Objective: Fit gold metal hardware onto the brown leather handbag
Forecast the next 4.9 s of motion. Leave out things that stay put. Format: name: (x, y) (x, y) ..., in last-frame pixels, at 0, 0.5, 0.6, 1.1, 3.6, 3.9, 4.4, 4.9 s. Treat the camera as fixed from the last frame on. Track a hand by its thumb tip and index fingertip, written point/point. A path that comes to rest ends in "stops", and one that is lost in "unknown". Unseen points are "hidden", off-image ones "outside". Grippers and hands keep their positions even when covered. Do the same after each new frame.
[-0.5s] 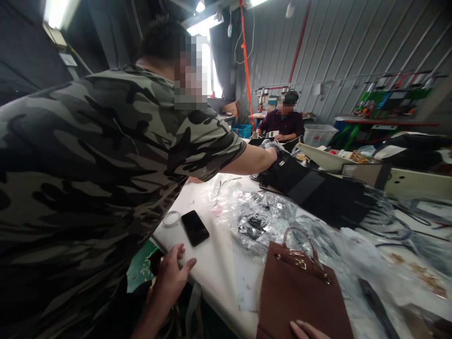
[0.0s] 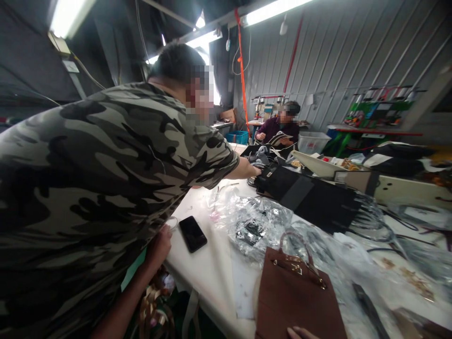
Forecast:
brown leather handbag: hidden (301, 315) (301, 315) (301, 315) (291, 311) (301, 337) outside outside
thin white tape roll: (170, 223) (190, 258) (212, 267) (262, 291) hidden (191, 239) stops
left hand: (168, 232)/(171, 230) (188, 265)/(188, 269) (208, 277)/(207, 281) (256, 307)/(256, 312) unknown

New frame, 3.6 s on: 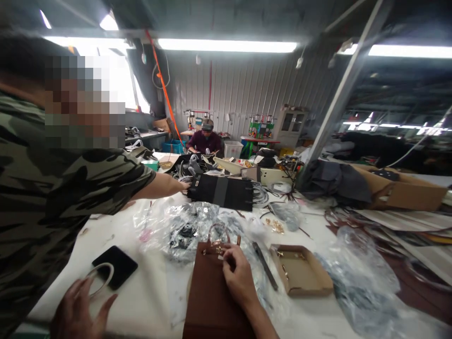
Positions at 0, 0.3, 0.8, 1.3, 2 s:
brown leather handbag: (214, 294) (221, 311) (220, 324) (218, 324) (219, 314)
right hand: (226, 263)/(224, 263) (226, 266)/(220, 258) (226, 264)/(219, 255) (226, 260)/(220, 254) (224, 253)/(218, 250)

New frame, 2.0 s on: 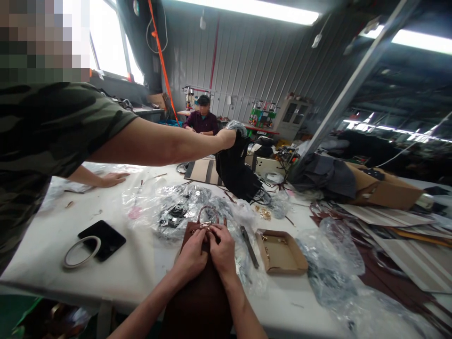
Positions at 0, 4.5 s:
brown leather handbag: (203, 284) (215, 303)
left hand: (202, 252)/(212, 236) (202, 269)/(200, 265)

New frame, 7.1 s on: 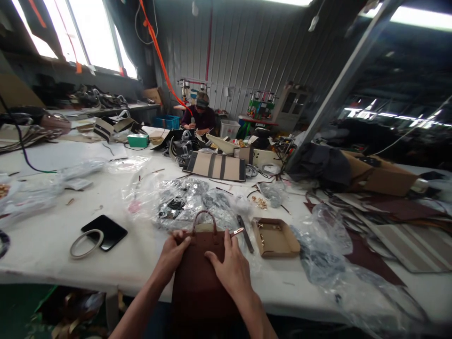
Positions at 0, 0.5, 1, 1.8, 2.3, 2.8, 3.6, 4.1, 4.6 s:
brown leather handbag: (203, 281) (202, 266) (203, 269) (205, 275) (206, 256) (203, 270) (202, 283) (203, 285) (211, 288)
small gold metal fitting: hidden hidden hidden (267, 225) (289, 224) (273, 218) (211, 238) (222, 241) (214, 237)
left hand: (193, 239)/(188, 240) (189, 231)/(188, 228) unknown
right hand: (212, 251)/(227, 230) (215, 248)/(229, 230) (251, 240)/(250, 231) (269, 231)/(266, 226) (289, 219)/(286, 216) (280, 220)/(274, 216) (215, 258)/(204, 255) (219, 240)/(220, 236) (212, 239)/(212, 232)

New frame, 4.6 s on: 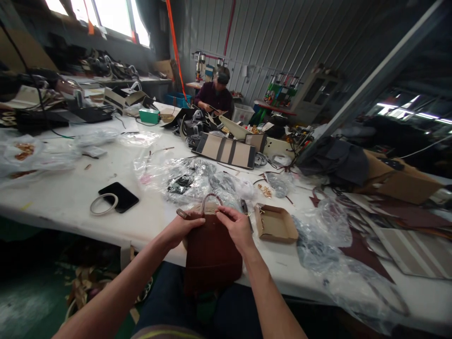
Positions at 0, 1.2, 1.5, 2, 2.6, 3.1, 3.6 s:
small gold metal fitting: (218, 212) (220, 218) (219, 220) (216, 224) (215, 224) (214, 225) hidden
right hand: (217, 213)/(217, 208) (222, 222)/(217, 219) (220, 223)/(216, 222) (219, 225)/(215, 228) (216, 225)/(213, 232) (215, 228)/(215, 235) (218, 228)/(208, 224)

